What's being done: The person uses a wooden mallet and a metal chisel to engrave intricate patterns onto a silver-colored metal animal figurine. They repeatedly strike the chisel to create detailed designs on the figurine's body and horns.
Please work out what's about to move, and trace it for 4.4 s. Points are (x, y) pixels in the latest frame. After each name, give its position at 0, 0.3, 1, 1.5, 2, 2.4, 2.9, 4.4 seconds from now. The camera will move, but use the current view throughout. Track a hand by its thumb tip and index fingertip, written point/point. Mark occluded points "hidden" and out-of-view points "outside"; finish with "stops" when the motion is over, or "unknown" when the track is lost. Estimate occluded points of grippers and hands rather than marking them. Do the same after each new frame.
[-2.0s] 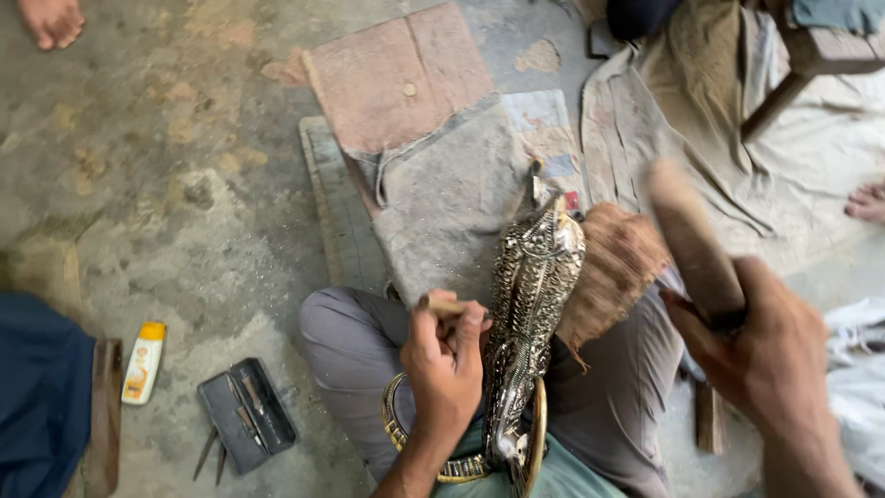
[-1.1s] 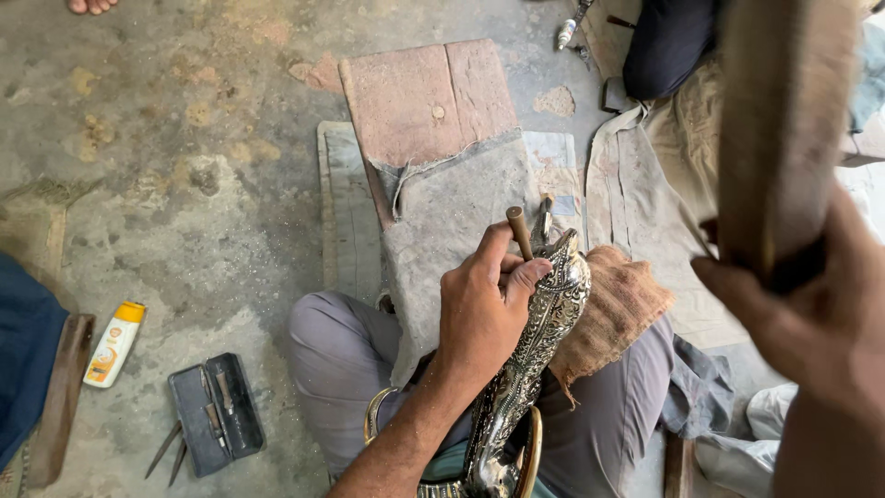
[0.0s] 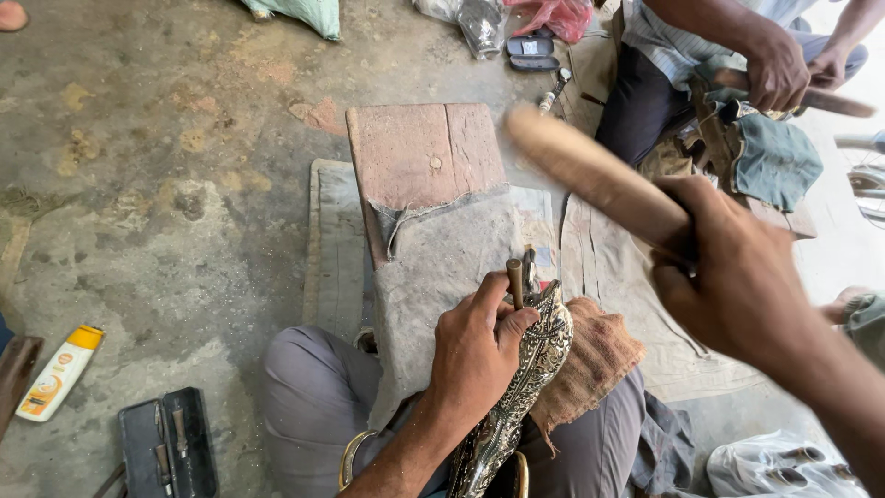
wooden mallet: (650, 214) (640, 224) (646, 252) (673, 260) (666, 269) (642, 242) (635, 254) (629, 279)
metal chisel: (519, 292) (519, 294) (520, 301) (518, 304) (518, 308) (518, 306) (515, 310) (515, 316)
left hand: (538, 311)/(520, 292) (538, 315)/(521, 294) (536, 317)/(522, 297) (537, 320)/(521, 295) (537, 323)/(519, 300) (536, 327)/(522, 303) (534, 328)/(519, 307) (534, 333)/(518, 310)
right hand: (669, 253)/(657, 200) (662, 263)/(655, 207) (659, 276)/(652, 216) (679, 282)/(656, 225) (677, 288)/(647, 235) (665, 287)/(654, 219) (667, 289)/(649, 221) (652, 281)/(639, 236)

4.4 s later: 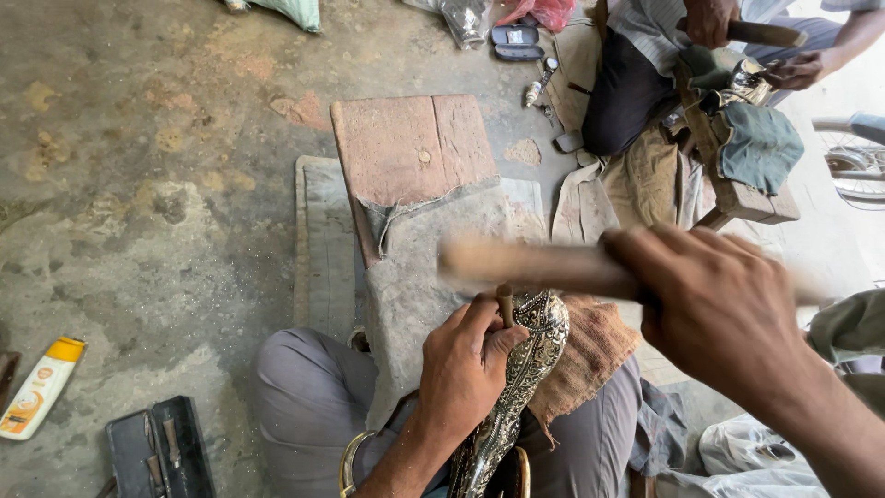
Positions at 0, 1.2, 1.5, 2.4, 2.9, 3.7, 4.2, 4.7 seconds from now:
wooden mallet: (622, 274) (624, 266) (628, 265) (619, 266) (632, 277) (602, 273) (606, 251) (602, 251)
left hand: (527, 330)/(510, 307) (527, 331)/(512, 296) (527, 330)/(512, 308) (522, 333)/(511, 311) (526, 336)/(507, 322) (518, 339)/(506, 326) (511, 340)/(501, 325) (510, 340)/(498, 324)
right hand: (645, 275)/(632, 230) (643, 277)/(630, 242) (642, 272)/(628, 235) (642, 281)/(635, 232) (642, 283)/(619, 247) (632, 282)/(623, 239) (614, 284)/(603, 246) (620, 283)/(608, 238)

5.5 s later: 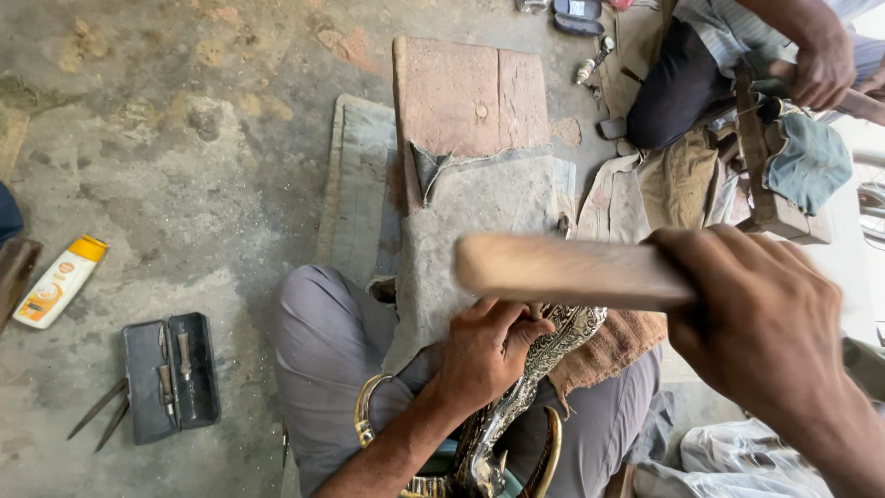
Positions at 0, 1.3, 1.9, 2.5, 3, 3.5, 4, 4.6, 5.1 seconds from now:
wooden mallet: (650, 278) (663, 285) (649, 284) (648, 263) (647, 289) (676, 338) (715, 333) (662, 395) (731, 387)
metal chisel: (534, 313) (535, 321) (534, 321) (519, 315) (494, 314) (529, 325) (546, 356) hidden hidden
left hand: (552, 324)/(540, 312) (554, 329)/(544, 322) (553, 327)/(550, 325) (538, 324)/(527, 308) (516, 320)/(507, 311) (552, 340)/(536, 316) (564, 361)/(552, 347) (529, 370)/(533, 358) (543, 361)/(546, 342)
right hand: (669, 293)/(670, 245) (657, 291)/(641, 251) (674, 296)/(657, 256) (682, 289)/(702, 253) (657, 318)/(677, 281) (630, 376)/(627, 371) (679, 383)/(743, 330) (684, 395)/(679, 335) (767, 433)/(763, 329)

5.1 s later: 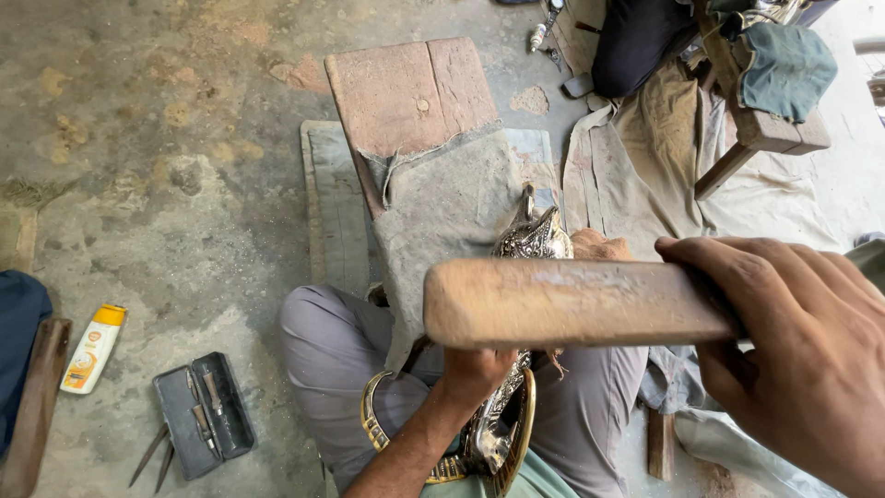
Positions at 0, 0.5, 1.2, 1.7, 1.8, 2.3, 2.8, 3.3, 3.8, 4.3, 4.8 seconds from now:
wooden mallet: (671, 303) (681, 303) (689, 313) (716, 297) (666, 294) (650, 326) (648, 313) (645, 311) (634, 238) (546, 255) (567, 247)
metal chisel: hidden hidden hidden (420, 319) (395, 334) (390, 370) (406, 352) (427, 320) (440, 304) (450, 302) (459, 301)
left hand: (523, 321)/(521, 302) (525, 315)/(518, 300) (518, 320)/(507, 290) (444, 323)/(436, 315) (416, 338)/(401, 327) (409, 371)/(394, 358) (425, 352)/(408, 341) (455, 327)/(433, 308) (469, 308)/(449, 293) (479, 302)/(463, 294) (481, 301)/(471, 295)
right hand: (717, 339)/(682, 241) (714, 322)/(673, 254) (718, 334)/(688, 270) (671, 339)/(701, 298) (627, 347)/(650, 331) (617, 355)/(616, 340) (615, 353)/(614, 334) (615, 346)/(616, 326) (596, 310)/(623, 288) (535, 263)/(523, 230) (579, 250)/(565, 221)

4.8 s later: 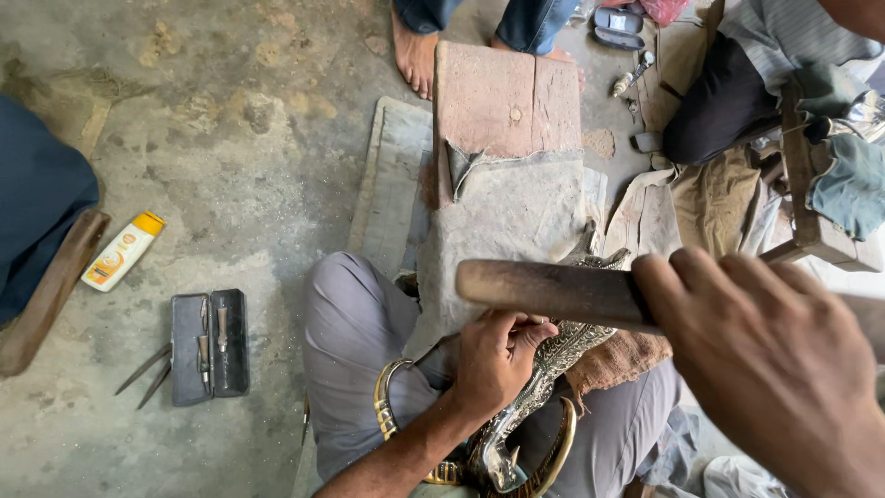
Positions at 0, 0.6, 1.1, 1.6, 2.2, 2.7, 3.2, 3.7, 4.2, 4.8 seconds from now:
wooden mallet: (664, 303) (660, 302) (657, 303) (636, 289) (655, 295) (655, 269) (648, 289) (656, 300) stops
right hand: (675, 310)/(669, 278) (665, 308)/(658, 272) (669, 303)/(661, 273) (656, 313)/(666, 254) (663, 303)/(664, 253) (654, 313)/(657, 245) (655, 305)/(659, 257) (664, 312)/(647, 270) (661, 316)/(656, 262) (654, 307)/(645, 267)

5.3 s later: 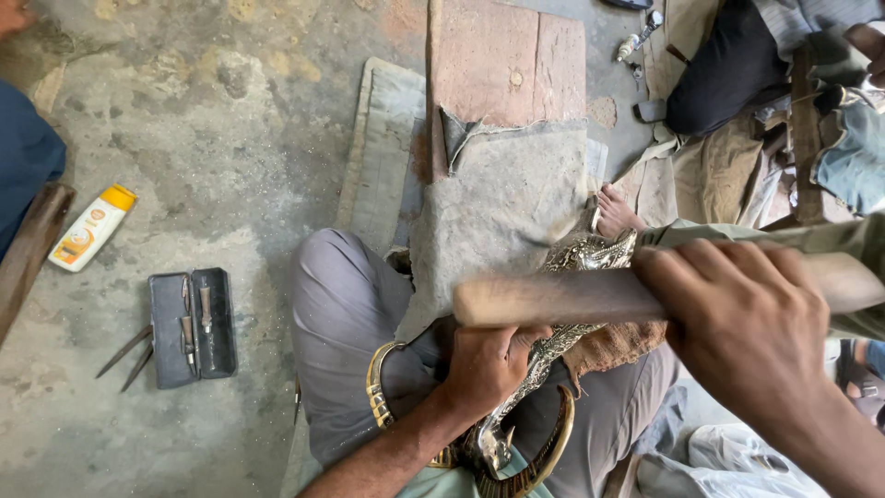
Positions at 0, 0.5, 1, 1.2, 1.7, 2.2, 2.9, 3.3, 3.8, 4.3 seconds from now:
wooden mallet: (666, 293) (651, 274) (677, 249) (643, 289) (657, 300) (728, 332) (691, 372) outside (797, 319) (776, 330)
metal chisel: hidden (532, 320) (532, 323) (530, 323) (530, 330) (462, 303) (641, 268) (637, 271) (628, 285) (629, 292)
left hand: (550, 326)/(545, 317) (541, 330)/(531, 307) (541, 334)/(532, 315) (545, 331)/(530, 322) (545, 336)/(533, 329) (484, 323)/(468, 308) (656, 299)/(649, 262) (651, 300)/(641, 263) (644, 311)/(629, 277) (649, 317)/(625, 289)
right hand: (663, 302)/(660, 248) (641, 301)/(657, 259) (646, 314)/(664, 271) (658, 311)/(660, 259) (658, 311)/(655, 267) (674, 373)/(697, 361) (645, 393)/(643, 383) (760, 372)/(808, 340) (795, 347)/(825, 282) (785, 354)/(794, 302)

